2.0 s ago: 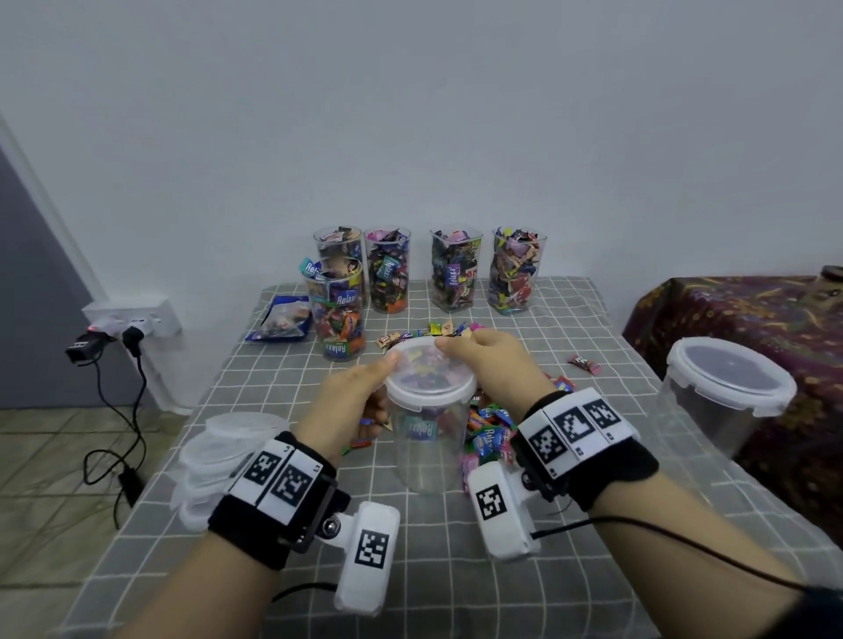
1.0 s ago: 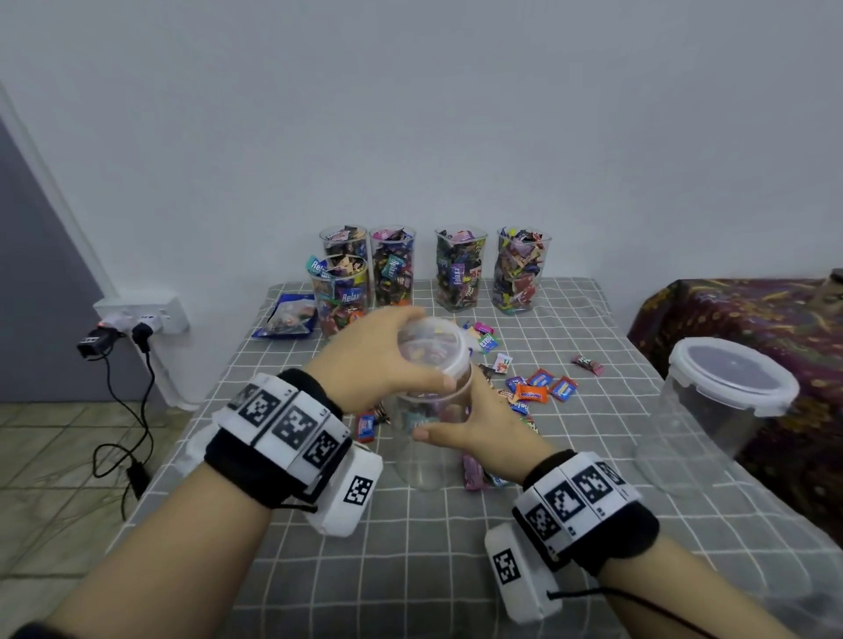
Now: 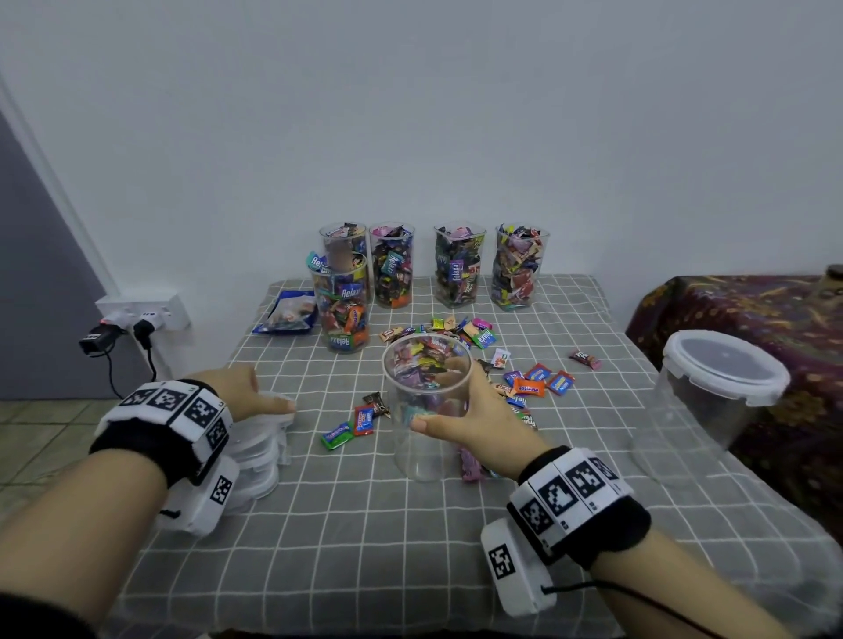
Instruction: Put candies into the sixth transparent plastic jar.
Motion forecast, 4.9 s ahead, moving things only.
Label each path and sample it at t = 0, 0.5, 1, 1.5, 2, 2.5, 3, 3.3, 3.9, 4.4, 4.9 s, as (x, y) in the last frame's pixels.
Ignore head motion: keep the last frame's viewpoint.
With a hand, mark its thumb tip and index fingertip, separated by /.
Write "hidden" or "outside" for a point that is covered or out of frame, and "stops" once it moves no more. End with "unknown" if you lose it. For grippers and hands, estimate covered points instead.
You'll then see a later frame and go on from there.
round translucent jar lid: (262, 422) (256, 411) (250, 400) stops
handful of candies with orange wrapper: hidden hidden hidden hidden (492, 386) (497, 324) (416, 340) (415, 362) hidden hidden hidden
handful of candies with black wrapper: hidden hidden hidden hidden hidden (392, 319) (390, 299) (391, 299) (409, 269) (439, 341) hidden
pile of wrapped candies: (468, 362) (468, 362) (460, 348) stops
left hand: (298, 400)/(252, 393) (375, 408)/(358, 383) (394, 402)/(396, 372) (391, 402)/(391, 401) (386, 380)/(383, 385) (387, 320)/(387, 318) (387, 303)/(389, 297) (388, 303)/(389, 297) (411, 276)/(419, 272) (431, 344)/(446, 336) (411, 310)/(422, 311)
right hand: (410, 420)/(436, 361) (468, 473)/(480, 376) (478, 449)/(472, 369) (487, 409)/(465, 391) (494, 391)/(484, 387) (489, 326)/(482, 316) (418, 343)/(410, 325) (411, 355)/(406, 338) (401, 408)/(442, 330) (408, 402)/(440, 333) (425, 421)/(455, 338)

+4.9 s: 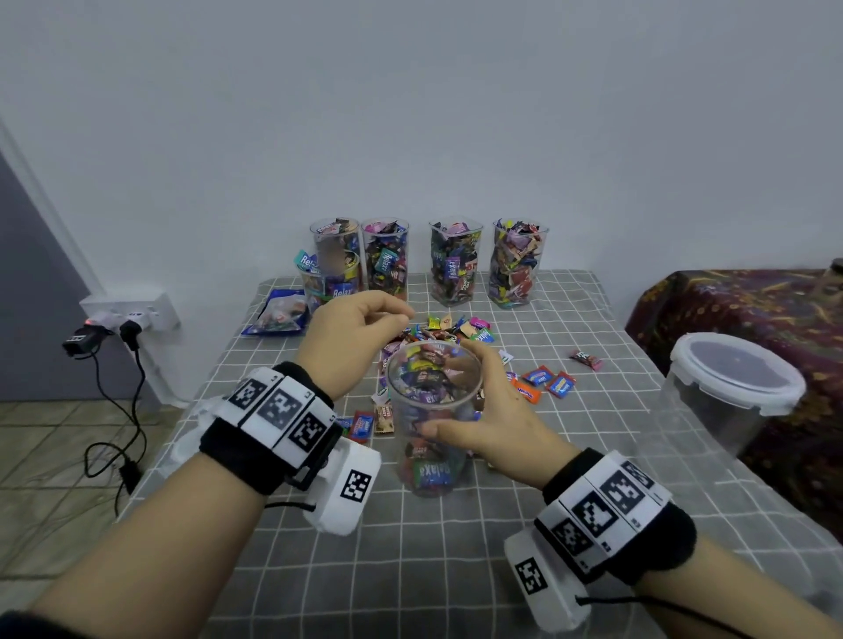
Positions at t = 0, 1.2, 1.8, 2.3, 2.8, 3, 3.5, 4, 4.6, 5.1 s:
pile of wrapped candies: (454, 356) (439, 339) (430, 344) (445, 397) (472, 426) (479, 430) (480, 434) stops
handful of candies with beige wrapper: hidden hidden hidden hidden hidden hidden hidden (489, 408) (492, 394) (502, 327)
left hand: (404, 314)/(417, 316) (424, 332)/(406, 319) (429, 346)/(428, 328) (438, 378)/(428, 376) (424, 406)/(422, 400) (406, 405)/(404, 404) (408, 428)/(393, 408) (399, 417)/(396, 423) (395, 392)/(396, 384) (398, 385)/(398, 379)
right hand: (420, 433)/(451, 343) (474, 327)/(493, 320) (431, 341)/(423, 329) (435, 375)/(431, 368) (467, 411)/(453, 415) (492, 409)/(464, 405) (495, 456)/(478, 387) (496, 433)/(474, 403) (502, 389)/(488, 387) (502, 330)/(488, 320)

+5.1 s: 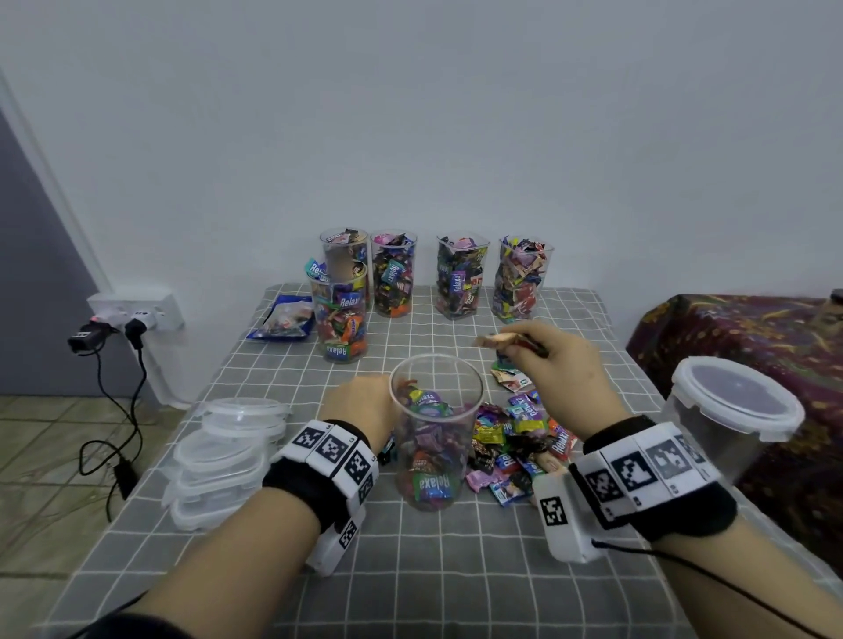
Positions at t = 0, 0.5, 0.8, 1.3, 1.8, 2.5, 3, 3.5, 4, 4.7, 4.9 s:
handful of candies with beige wrapper: (507, 343) (433, 380) (438, 373) hidden hidden hidden hidden hidden hidden hidden hidden
handful of candies with orange wrapper: hidden hidden hidden hidden (383, 324) (441, 387) (445, 438) stops
left hand: (401, 395)/(401, 389) (400, 394)/(395, 400) (404, 395)/(403, 396) (404, 389)/(402, 385) (392, 335)/(393, 315) (462, 386)/(475, 348) (397, 336)/(412, 328) (386, 395)/(357, 382) (395, 426)/(374, 399) (406, 445)/(402, 429) (408, 429)/(399, 426)
right hand: (507, 345)/(494, 335) (444, 384)/(417, 360) (436, 378)/(422, 329) (415, 446)/(456, 352) (425, 438)/(451, 366) (423, 440)/(446, 372) (423, 442)/(452, 366) (506, 416)/(516, 355) (494, 421)/(526, 397) (477, 454)/(464, 414) (490, 439)/(472, 421)

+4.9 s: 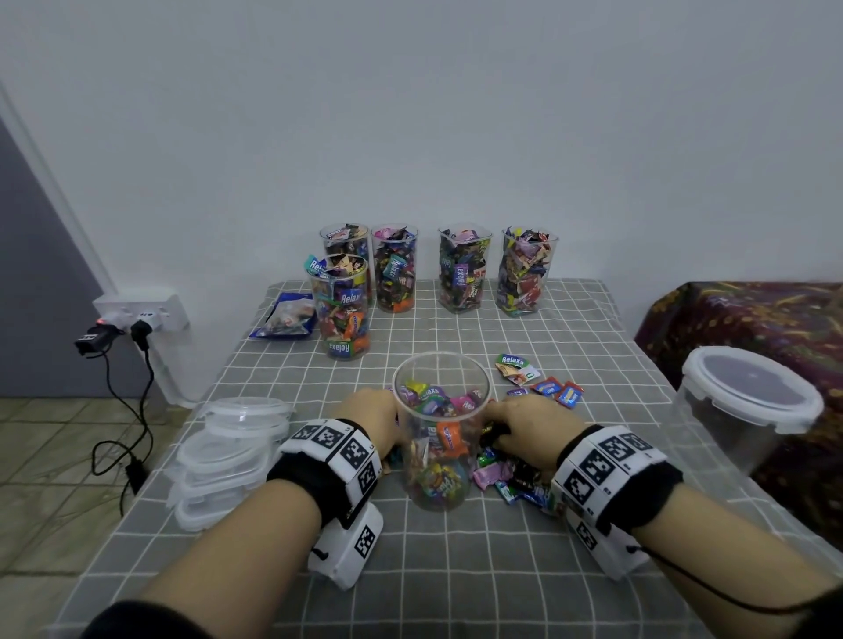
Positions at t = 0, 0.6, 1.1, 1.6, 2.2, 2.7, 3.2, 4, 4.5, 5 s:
pile of wrapped candies: (487, 458) (487, 458) (487, 458) (487, 458) (487, 458) (487, 458) (487, 458) (487, 458) (485, 444) (480, 443)
handful of candies with teal wrapper: (494, 430) (505, 411) (515, 378) (483, 294) (434, 355) hidden hidden hidden hidden hidden
handful of candies with blue wrapper: hidden (389, 396) (378, 382) (380, 369) (379, 363) (382, 322) (452, 364) hidden hidden hidden
left hand: (412, 426)/(403, 422) (395, 400)/(391, 411) (386, 381)/(387, 382) (387, 367)/(387, 366) (387, 364)/(387, 362) (388, 325)/(392, 319) (457, 362)/(464, 356) (394, 329)/(411, 305) (398, 462)/(403, 386) (400, 444)/(396, 417)
right hand: (495, 434)/(477, 416) (509, 412)/(501, 416) (520, 386)/(508, 387) (493, 301)/(481, 299) (436, 370)/(429, 365) (431, 412)/(455, 330) (430, 432)/(452, 358) (429, 449)/(455, 354) (501, 494)/(480, 383) (482, 470)/(455, 415)

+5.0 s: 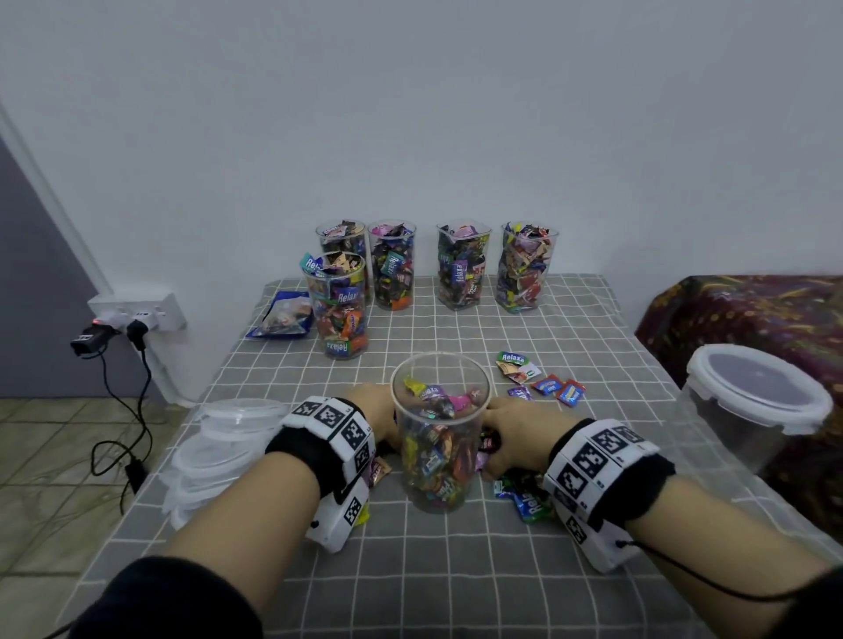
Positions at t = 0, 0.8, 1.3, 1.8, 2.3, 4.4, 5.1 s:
handful of candies with pink wrapper: (489, 439) (497, 409) (517, 347) (445, 360) (437, 373) hidden hidden
handful of candies with green wrapper: hidden hidden (381, 386) (379, 357) (378, 356) hidden hidden
left hand: (399, 445)/(395, 417) (397, 401)/(397, 401) (393, 385)/(391, 385) (378, 362)/(377, 359) (378, 361)/(380, 362) (413, 395)/(415, 367) (421, 410)/(431, 398)
right hand: (483, 471)/(455, 415) (480, 407)/(481, 408) (496, 352)/(490, 338) (426, 367)/(422, 356) (405, 390)/(404, 358) unknown

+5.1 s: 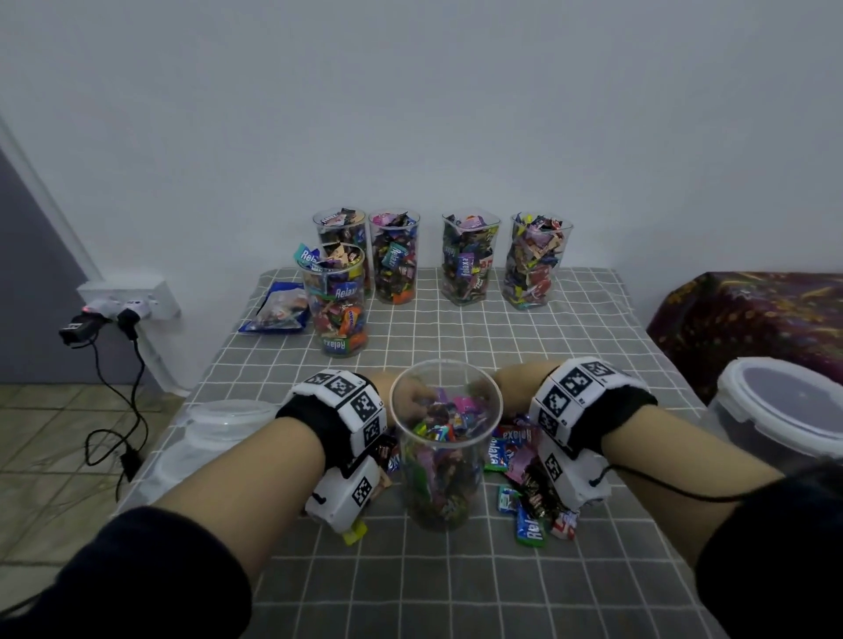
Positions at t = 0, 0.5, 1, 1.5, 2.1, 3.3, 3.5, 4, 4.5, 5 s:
pile of wrapped candies: (490, 448) (489, 477) (490, 483) (494, 494) stops
handful of candies with dark wrappers: hidden hidden hidden (517, 439) (532, 419) hidden hidden hidden hidden hidden
handful of candies with red wrapper: hidden hidden hidden (386, 423) (388, 408) (388, 405) (385, 405) (377, 353) (447, 395) (443, 420)
left hand: (422, 414)/(433, 401) (396, 443)/(395, 431) (385, 477)/(404, 435) (385, 423)/(387, 421) (394, 398)/(392, 399) (400, 398)/(402, 391) (396, 396)/(400, 389) (364, 348)/(371, 331) (435, 386)/(456, 365) (403, 355)/(422, 338)
right hand: (486, 417)/(472, 405) (513, 460)/(478, 433) (507, 494)/(483, 437) (521, 437)/(498, 427) (535, 417)/(520, 418) (433, 431)/(460, 334) (422, 471)/(467, 353) (428, 459)/(462, 373) (428, 465)/(457, 384) (429, 465)/(464, 375)

